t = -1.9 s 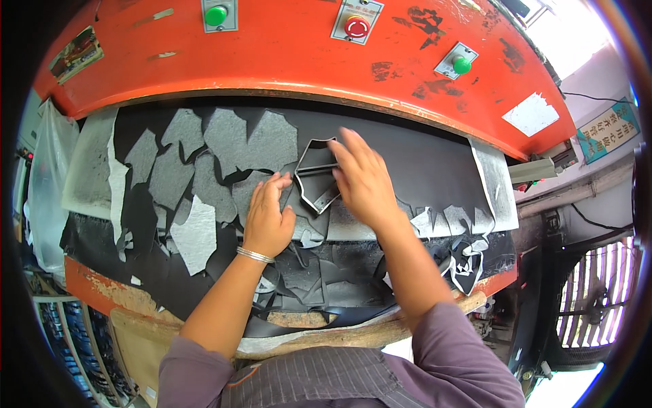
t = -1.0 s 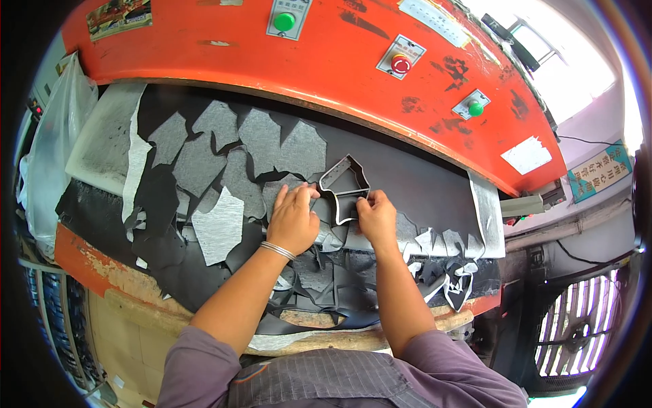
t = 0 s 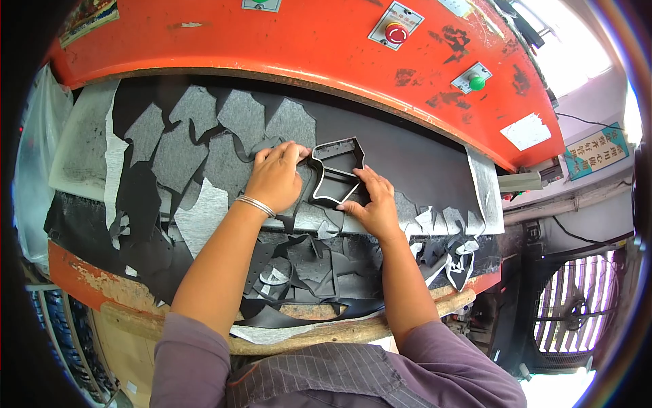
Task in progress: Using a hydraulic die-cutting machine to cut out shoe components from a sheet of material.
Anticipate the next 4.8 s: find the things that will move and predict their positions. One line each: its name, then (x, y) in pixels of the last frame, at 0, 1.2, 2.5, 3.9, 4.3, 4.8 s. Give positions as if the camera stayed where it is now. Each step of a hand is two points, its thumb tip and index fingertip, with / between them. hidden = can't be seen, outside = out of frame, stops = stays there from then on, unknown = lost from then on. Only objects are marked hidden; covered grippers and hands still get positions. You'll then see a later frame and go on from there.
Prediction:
steel cutting die: (337, 173) (346, 180) (339, 160) hidden hidden (347, 134)
sliding press table with wooden handle: (285, 235) (285, 235) (285, 235) (285, 235) (295, 203) (296, 208)
left hand: (292, 175)/(301, 153) (288, 167)/(291, 152) (287, 159)/(295, 146) (310, 277)/(294, 278) (312, 313)/(302, 314) (314, 232)/(315, 223)
right hand: (337, 208)/(358, 171) (331, 220)/(365, 178) (330, 203)/(381, 154) (386, 259)/(395, 226) (317, 326)/(325, 307) (312, 156)/(339, 144)

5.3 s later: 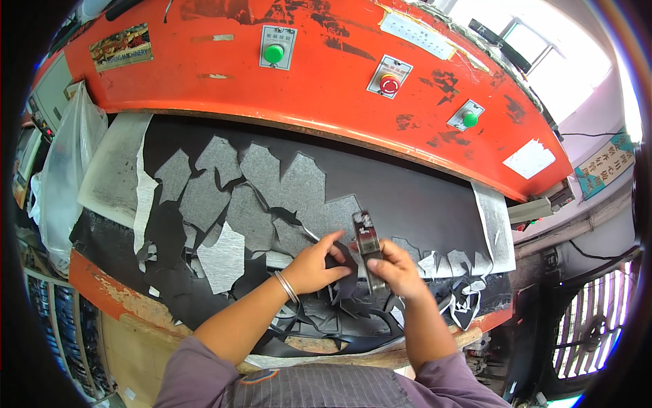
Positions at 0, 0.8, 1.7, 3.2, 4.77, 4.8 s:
steel cutting die: (368, 250) (353, 178) (352, 183) (352, 183) (387, 237) (386, 236)
sliding press table with wooden handle: (290, 267) (290, 267) (290, 267) (305, 273) (319, 299) (319, 299)
cut shoe piece, black with grey backing: (348, 273) (314, 294) (314, 294) (273, 331) hidden hidden
left hand: (345, 269)/(342, 239) (326, 200)/(320, 166) (317, 195)/(313, 170) (259, 365)/(258, 365) (344, 207)/(319, 177) (343, 206)/(316, 177)
right hand: (368, 263)/(360, 247) (362, 207)/(380, 178) (377, 199)/(393, 176) (329, 383)/(327, 364) (362, 261)/(380, 249) (361, 261)/(379, 246)

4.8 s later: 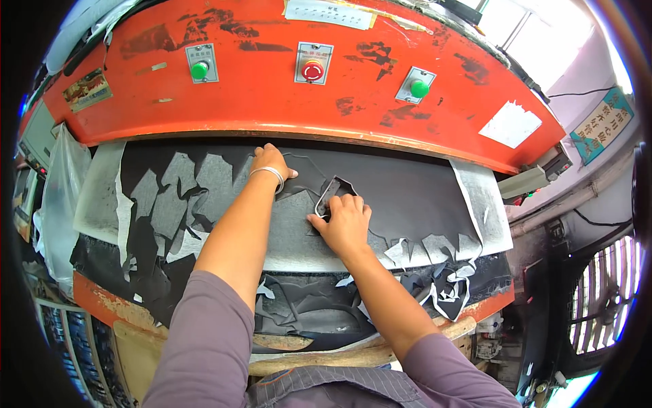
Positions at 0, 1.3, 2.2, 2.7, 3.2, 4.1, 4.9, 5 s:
steel cutting die: (337, 199) (349, 205) (343, 207) (340, 207) (338, 196) (332, 202) (342, 199) (342, 199)
cut shoe piece, black with grey backing: (301, 170) (300, 179) (245, 213) (264, 288) stops
left hand: (293, 176)/(268, 154) (291, 172)/(281, 157) (245, 233)/(234, 236) (294, 250)/(285, 211) (308, 225)/(301, 188) (314, 234)/(309, 201) unknown
right hand: (311, 224)/(329, 209) (372, 195)/(377, 198) (332, 245)/(351, 213) (332, 246)/(353, 208) (331, 237)/(372, 191) (331, 248)/(374, 207) (330, 238)/(369, 195) (330, 238)/(369, 196)

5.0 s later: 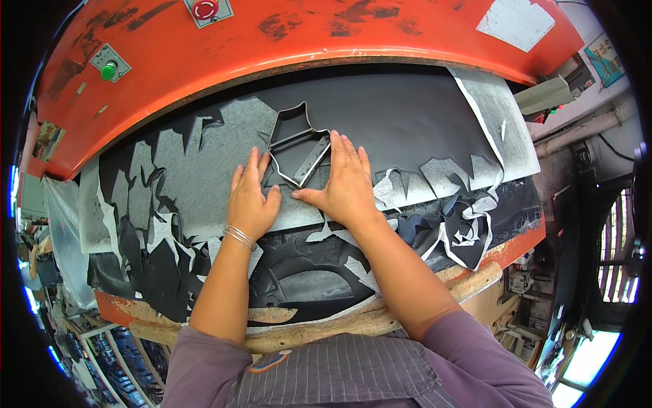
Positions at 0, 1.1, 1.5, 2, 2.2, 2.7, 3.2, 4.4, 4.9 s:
steel cutting die: (300, 146) (249, 140) hidden hidden hidden (329, 154) (358, 138) (301, 78) (305, 84)
sliding press table with wooden handle: (306, 227) (306, 227) (242, 190) (231, 224) (266, 207) stops
cut shoe piece, black with grey backing: hidden hidden hidden hidden hidden (320, 188) (311, 236) (259, 247) (259, 247)
left hand: (272, 188)/(253, 147) (93, 123)/(96, 143) (270, 303)/(266, 298) (342, 303)/(329, 292) (339, 306)/(333, 300) (294, 164)/(277, 141) (300, 226)/(300, 215) (282, 114)/(271, 94) (264, 116)/(253, 98)
right hand: (298, 195)/(338, 134) outside (288, 316)/(281, 289) (340, 250)/(337, 217) (322, 127)/(354, 97) (322, 161)/(323, 163) (370, 165)/(368, 153) (318, 104)/(332, 70) (329, 126)/(349, 89)

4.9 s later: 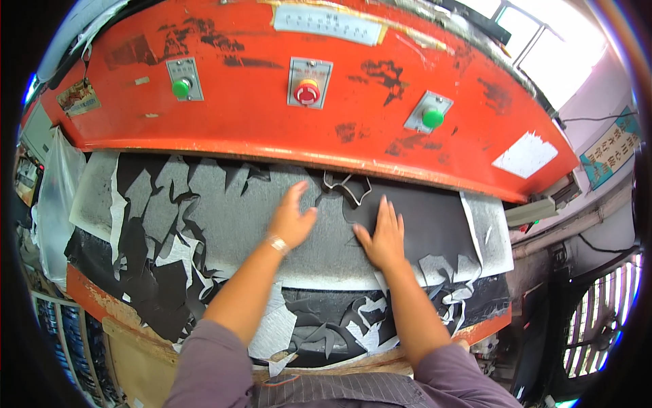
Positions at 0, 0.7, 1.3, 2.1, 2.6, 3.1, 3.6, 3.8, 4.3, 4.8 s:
steel cutting die: (347, 187) hidden hidden (352, 208) (431, 329) (455, 294) (438, 310) (424, 292) (386, 262) (392, 262)
sliding press table with wooden handle: (295, 289) (295, 289) (289, 285) (313, 317) stops
cut shoe piece, black with grey backing: (273, 326) (273, 326) (289, 330) (223, 348) stops
cut shoe piece, black with grey backing: hidden hidden hidden hidden (406, 334) (352, 344) (303, 350) stops
left hand: (306, 206)/(300, 184) (228, 275)/(218, 264) (282, 343)/(263, 300) (319, 357)/(306, 333) (398, 302)/(384, 275) (341, 355)/(331, 342) unknown
right hand: (358, 232)/(384, 203) (377, 313)/(387, 305) (355, 392)/(364, 375) (353, 237)/(353, 220) (428, 354)/(428, 345) (439, 308)/(445, 305) (441, 292)/(436, 286) (438, 284)/(439, 281) (408, 265)/(412, 267) (401, 296)/(411, 255)

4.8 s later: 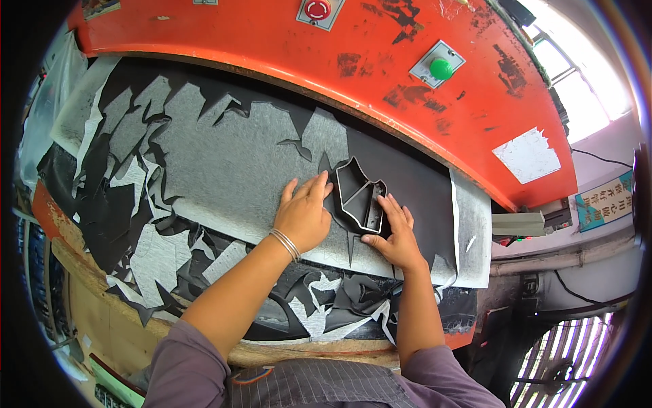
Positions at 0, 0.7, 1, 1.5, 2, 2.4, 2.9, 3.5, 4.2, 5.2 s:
steel cutting die: (360, 198) (359, 197) (356, 196) (356, 196) (356, 196) (356, 196) (364, 192) (405, 200) (378, 159) (375, 160)
sliding press table with wooden handle: (265, 250) (265, 250) (265, 250) (265, 250) (265, 183) (261, 190) (276, 253) stops
cut shoe piece, black with grey backing: hidden hidden hidden hidden hidden hidden (346, 195) (348, 205) (348, 207) (286, 243)
left hand: (320, 209)/(320, 172) (316, 211)/(320, 178) (296, 196)/(300, 171) (143, 9)/(140, 25) (269, 312)/(262, 306) (273, 312)/(253, 311) (348, 210)/(327, 183) (350, 207)/(332, 180) (334, 199)/(327, 189) (266, 242)/(261, 235)
right hand: (362, 242)/(382, 197) (362, 240)/(375, 208) (365, 240)/(394, 198) (456, 104)/(474, 108) (294, 328)/(301, 305) (308, 307)/(311, 280) (364, 202)/(366, 202) (416, 229)/(412, 223) (380, 196)/(394, 166) (377, 190)/(389, 175)

